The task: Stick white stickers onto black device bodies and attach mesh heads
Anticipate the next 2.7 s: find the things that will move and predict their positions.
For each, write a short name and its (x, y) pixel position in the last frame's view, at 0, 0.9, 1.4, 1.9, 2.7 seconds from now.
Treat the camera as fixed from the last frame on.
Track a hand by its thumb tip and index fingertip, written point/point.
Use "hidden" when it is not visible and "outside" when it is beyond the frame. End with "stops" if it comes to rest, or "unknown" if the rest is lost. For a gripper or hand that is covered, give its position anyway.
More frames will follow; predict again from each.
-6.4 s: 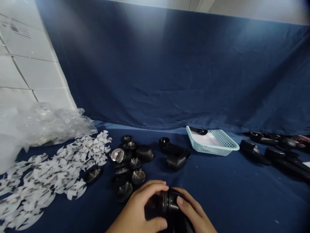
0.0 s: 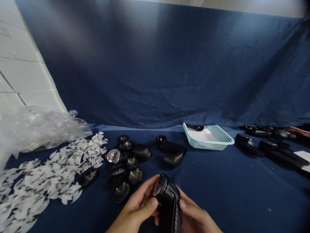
black device with metal mesh head: (169, 204) (167, 207) (171, 211) (168, 208) (171, 204)
left hand: (155, 199)/(159, 178) (161, 210)/(155, 178) (165, 225)/(163, 188) unknown
right hand: (181, 203)/(161, 184) (174, 192)/(156, 194) (178, 200)/(166, 200) (178, 200)/(162, 190) (179, 189)/(162, 228)

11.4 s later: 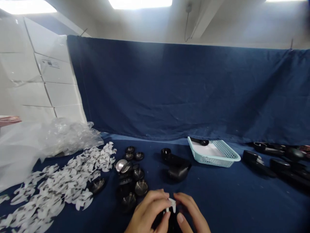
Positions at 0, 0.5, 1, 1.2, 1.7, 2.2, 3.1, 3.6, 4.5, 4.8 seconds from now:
black device body: hidden (175, 227) (177, 229) (177, 230) (177, 230) (177, 230) (179, 232) outside outside outside
white sticker: (171, 205) (176, 213) (177, 214) (177, 218) (177, 219) (177, 217) (177, 220) (180, 223) (178, 221) (177, 219)
left hand: (162, 208)/(172, 206) (168, 222)/(179, 228) (168, 222)/(180, 225) (166, 220)/(177, 219) (164, 220)/(178, 219) (164, 216)/(176, 213) (166, 216)/(176, 224) (172, 227)/(180, 230) (175, 228)/(181, 226) (169, 222)/(178, 219)

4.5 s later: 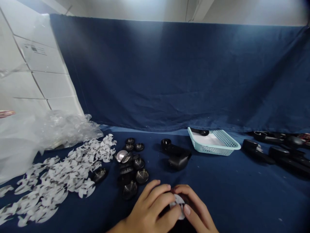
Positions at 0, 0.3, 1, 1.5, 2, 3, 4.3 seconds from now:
black device body: (178, 223) (177, 221) (176, 228) (171, 215) (167, 212) stops
white sticker: (177, 207) (176, 205) (173, 219) (163, 201) (159, 192) (164, 197) (163, 197)
left hand: (174, 214)/(180, 211) (169, 208)/(178, 205) (172, 224)/(183, 220) (167, 224)/(175, 198) (155, 208)/(166, 190) (165, 201)/(169, 195) (166, 196)/(166, 194)
right hand: (184, 207)/(175, 196) (178, 217)/(173, 197) (171, 227)/(171, 201) (168, 228)/(171, 185) (169, 222)/(166, 185) (168, 222)/(165, 185) (170, 220)/(163, 201)

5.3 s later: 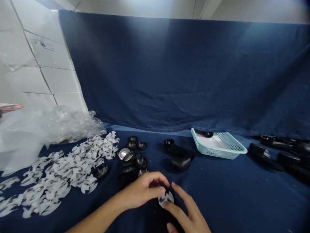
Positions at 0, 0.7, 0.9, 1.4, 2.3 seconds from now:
black device body: (166, 216) (169, 214) (168, 213) (171, 214) (172, 213)
left hand: (167, 192)/(170, 187) (164, 190)/(165, 198) (163, 188)/(165, 198) (169, 206)/(175, 206) (169, 215)/(172, 201)
right hand: (169, 221)/(162, 205) (173, 219)/(172, 186) (173, 218)/(172, 187) (173, 220)/(172, 187) (173, 218)/(170, 189)

